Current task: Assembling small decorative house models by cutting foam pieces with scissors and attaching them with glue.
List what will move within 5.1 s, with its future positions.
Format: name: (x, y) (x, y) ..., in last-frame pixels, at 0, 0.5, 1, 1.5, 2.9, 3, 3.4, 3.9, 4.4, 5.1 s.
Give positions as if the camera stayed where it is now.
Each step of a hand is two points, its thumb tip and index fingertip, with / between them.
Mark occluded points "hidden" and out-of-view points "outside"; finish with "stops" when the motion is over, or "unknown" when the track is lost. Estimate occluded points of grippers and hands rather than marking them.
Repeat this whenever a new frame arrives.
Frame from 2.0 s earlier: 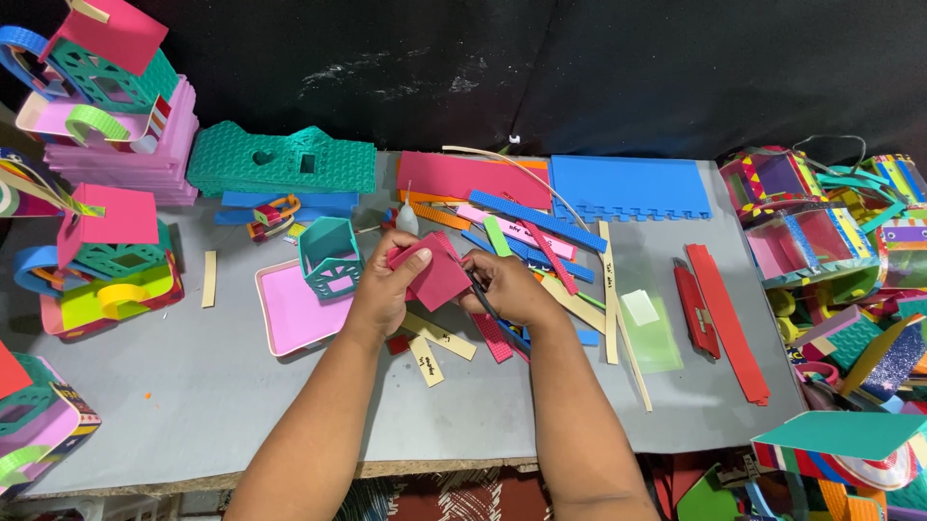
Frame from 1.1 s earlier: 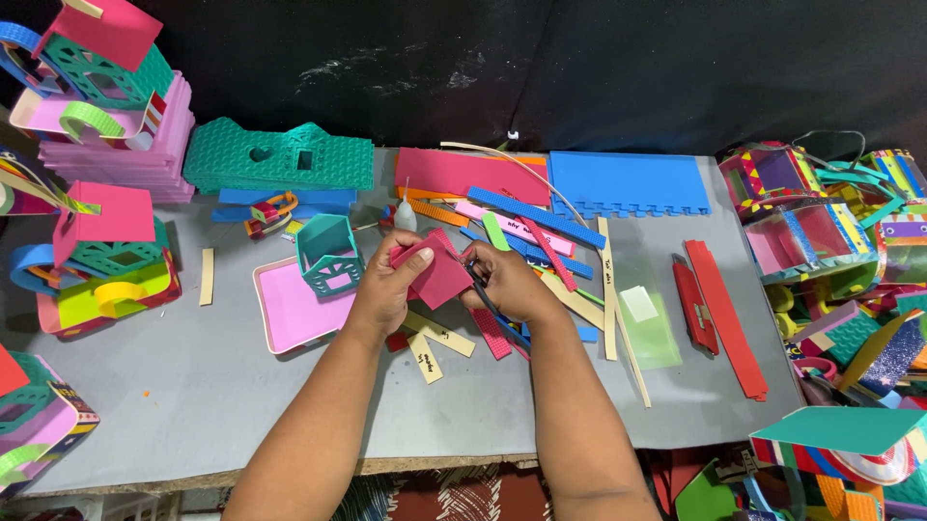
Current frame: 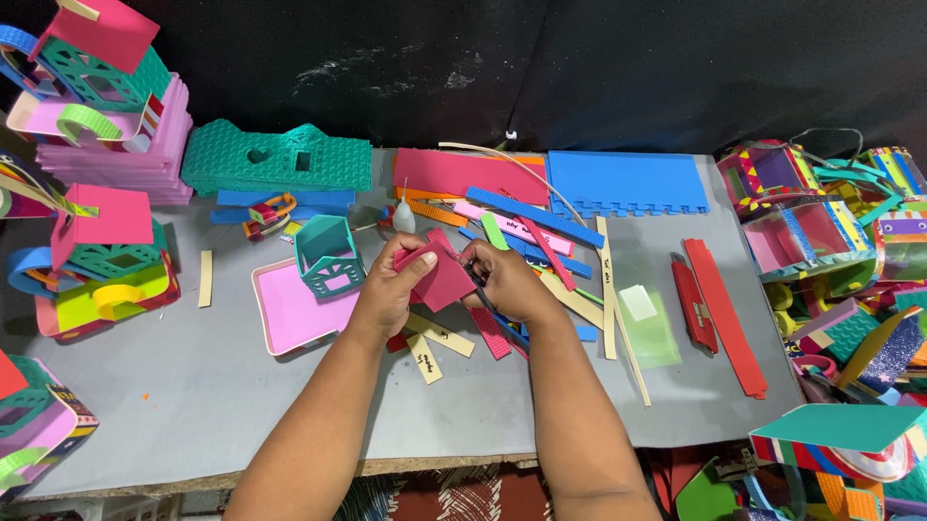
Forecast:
black and orange scissors: (477, 285) (476, 284) (476, 284) (476, 284) (528, 233) (528, 233) (527, 233) (507, 247) (502, 252) (544, 231)
pink-red foam roof square: (443, 279) (445, 284) (447, 284) (449, 286) (471, 219) (472, 218) (469, 218) (442, 242) (419, 233) (432, 255)
pink-red foam roof square: (410, 259) (416, 262) (417, 262) (421, 264) (424, 266) (423, 266) (428, 271) (432, 279) (437, 278) (495, 224)
left hand: (437, 255)/(426, 254) (445, 261)/(434, 259) (445, 261)/(434, 259) (448, 265)/(436, 262) (365, 231)/(425, 224) (368, 232)/(427, 226) (425, 244)/(432, 230) (442, 259)/(434, 236) (423, 247)/(415, 232) (433, 262)/(417, 245)
right hand: (457, 304)/(462, 269) (452, 307)/(461, 268) (454, 306)/(462, 270) (453, 303)/(462, 267) (490, 241)/(504, 217) (491, 239)/(505, 217) (491, 239)/(503, 217) (472, 260)/(485, 231) (466, 261)/(477, 233) (501, 235)/(525, 213)

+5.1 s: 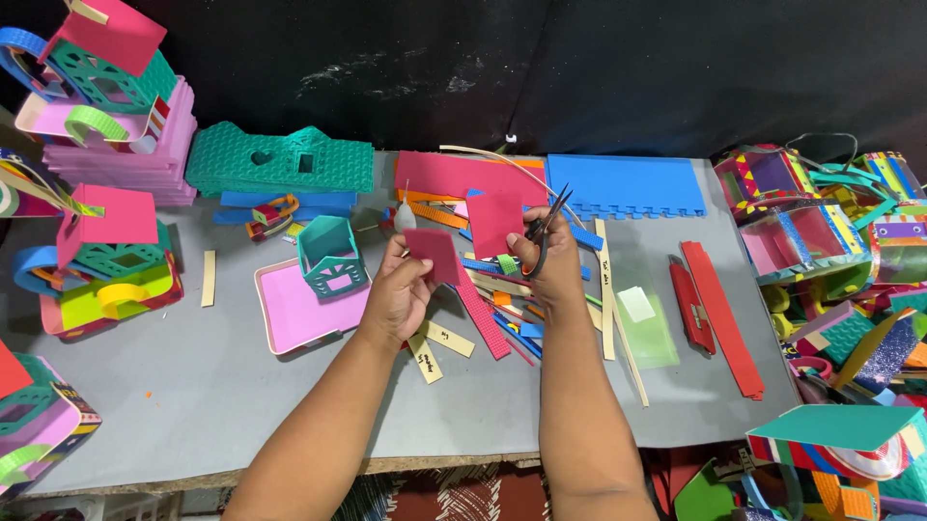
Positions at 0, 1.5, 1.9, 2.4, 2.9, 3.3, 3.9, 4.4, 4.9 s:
black and orange scissors: (543, 232) (514, 238) (530, 230) (514, 239) (514, 237) (510, 247) (476, 252) (466, 262) (449, 286)
pink-red foam roof square: (433, 255) (431, 319) (434, 320) (441, 327) (439, 326) (411, 311) (421, 312) (415, 309) (411, 305)
pink-red foam roof square: (495, 224) (463, 269) (453, 265) (464, 256) (457, 241) (458, 260) (442, 235) (410, 235) (397, 230)
left hand: (434, 262)/(418, 245) (459, 268)/(470, 259) (455, 275)/(457, 259) (474, 293)/(463, 271) (456, 269)/(463, 254) (417, 244)/(432, 253) (417, 244)/(436, 246) (424, 247)/(425, 248) (413, 233)/(410, 245)
right hand: (502, 235)/(524, 214) (482, 249)/(492, 229) (499, 231)/(507, 217) (480, 246)/(493, 227) (476, 243)/(496, 223) (481, 270)/(490, 232) (432, 263)/(451, 233) (433, 278)/(443, 254) (420, 303)/(423, 279)

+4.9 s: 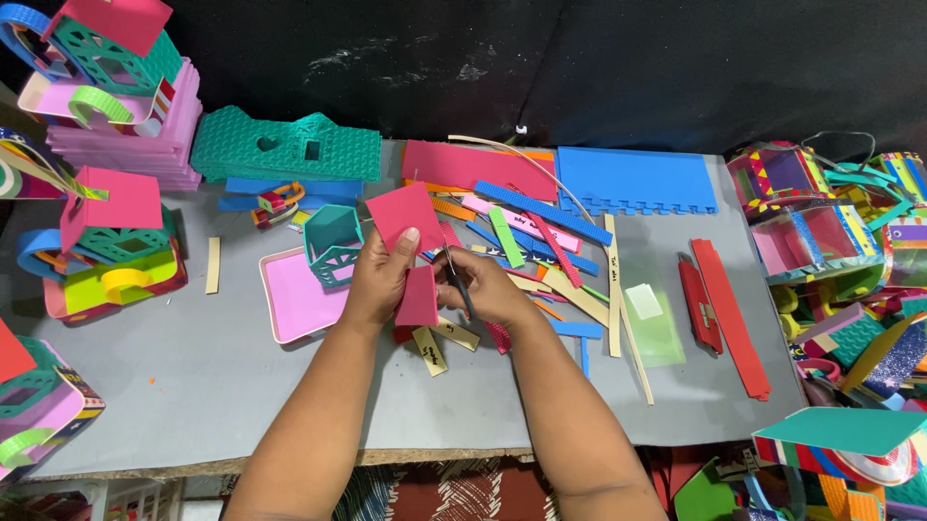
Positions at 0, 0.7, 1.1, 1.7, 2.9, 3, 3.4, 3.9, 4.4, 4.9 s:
pink-red foam roof square: (419, 297) (422, 297) (422, 297) (423, 298) (427, 303) (427, 303) (427, 303) (430, 306) stops
pink-red foam roof square: (406, 220) (409, 221) (412, 222) (410, 224) (418, 229) (417, 229) (417, 231) (423, 235) stops
left hand: (422, 224)/(418, 236) (426, 222)/(424, 237) (428, 225)/(424, 238) (426, 229)/(426, 236) (434, 235)/(436, 241) (434, 236)/(436, 242) (431, 234)/(429, 246) (436, 246)/(442, 238) stops
right hand: (427, 295)/(429, 271) (427, 293)/(430, 270) (428, 292)/(432, 271) (426, 296)/(435, 273) (425, 292)/(443, 278) (425, 293)/(442, 277) (426, 291)/(441, 274) (428, 279)/(440, 270) (432, 275)/(444, 269) (434, 275)/(448, 269)

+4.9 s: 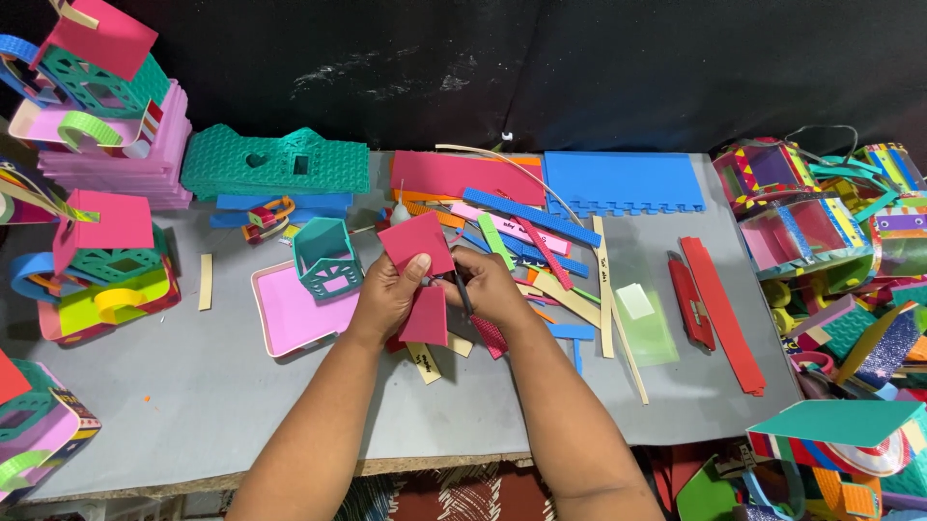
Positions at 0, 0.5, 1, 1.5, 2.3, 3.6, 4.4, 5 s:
black and orange scissors: (459, 281) (460, 282) (460, 282) (464, 275) (460, 287) (466, 282) (478, 295) (474, 289)
pink-red foam roof square: (416, 246) (415, 245) (418, 247) (422, 248) (410, 241) (418, 245) (429, 266) (438, 273)
right hand: (422, 283)/(436, 276) (423, 281)/(434, 274) (419, 280)/(431, 271) (427, 277)/(440, 267) (436, 296)/(430, 268) (431, 286)/(432, 268) (452, 297)/(449, 279) (456, 302)/(446, 278)

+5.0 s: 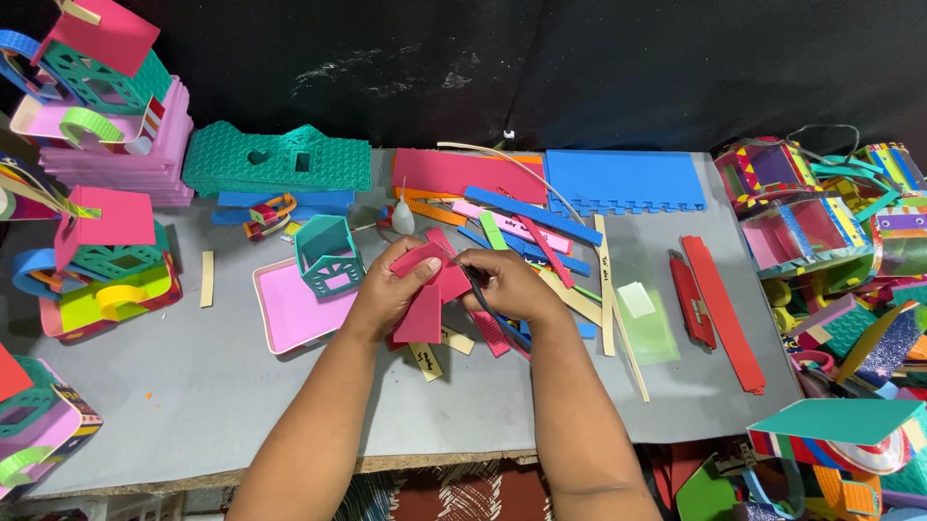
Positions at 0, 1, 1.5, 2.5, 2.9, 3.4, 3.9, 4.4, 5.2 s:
black and orange scissors: (477, 287) (476, 281) (498, 252) (509, 246) (513, 232) (529, 225) (508, 235) (507, 274) (497, 273)
pink-red foam roof square: (420, 316) (420, 315) (424, 312) (429, 315) (428, 316) (421, 313) (434, 312) (427, 312) (435, 210)
pink-red foam roof square: (440, 271) (441, 271) (435, 262) (445, 253) (447, 256) (485, 235) (450, 241) (454, 244) (285, 218)
left hand: (447, 261)/(436, 259) (446, 264)/(436, 257) (441, 256)/(431, 261) (446, 274)/(446, 249) (443, 278)/(450, 256) (443, 273)/(455, 251) (441, 258)/(439, 264) (447, 256)/(445, 266) (261, 192)/(257, 160)
right hand: (458, 299)/(449, 275) (449, 294)/(445, 259) (472, 265)/(470, 234) (484, 248)/(502, 228) (488, 238)/(497, 214) (486, 231)/(512, 209) (478, 248)/(507, 223) (508, 281)/(510, 261) (438, 215)/(447, 175)

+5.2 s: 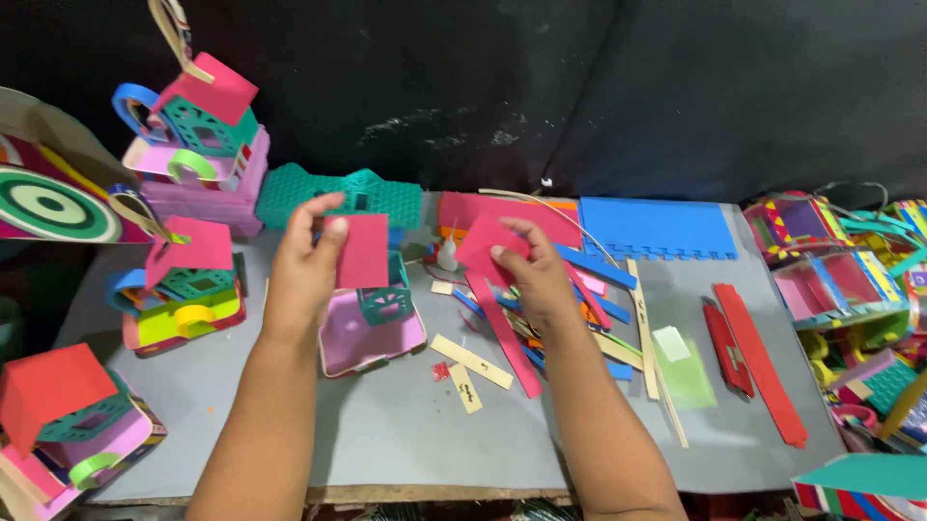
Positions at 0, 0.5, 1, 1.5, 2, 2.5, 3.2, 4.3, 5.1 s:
pink-red foam roof square: (490, 249) (410, 261) (401, 264) (399, 267) (395, 265) (394, 264) (390, 264) (394, 265) (455, 310)
pink-red foam roof square: (361, 250) (355, 277) (365, 275) (364, 275) (361, 273) (360, 271) (359, 269) (360, 271) (367, 279)
left hand: (345, 227)/(343, 199) (338, 260)/(337, 248) (353, 268)/(353, 257) (366, 282)/(360, 254) (372, 305)/(365, 255) (375, 304)/(370, 261) (362, 290)/(367, 270) (372, 310)/(372, 278) (374, 315)/(373, 279)
right hand: (493, 253)/(502, 218) (417, 263)/(429, 244) (411, 269)/(416, 256) (407, 275)/(410, 261) (403, 276)/(406, 262) (393, 284)/(396, 263) (406, 269)/(394, 260) (393, 296)/(388, 263) (455, 292)/(456, 280)

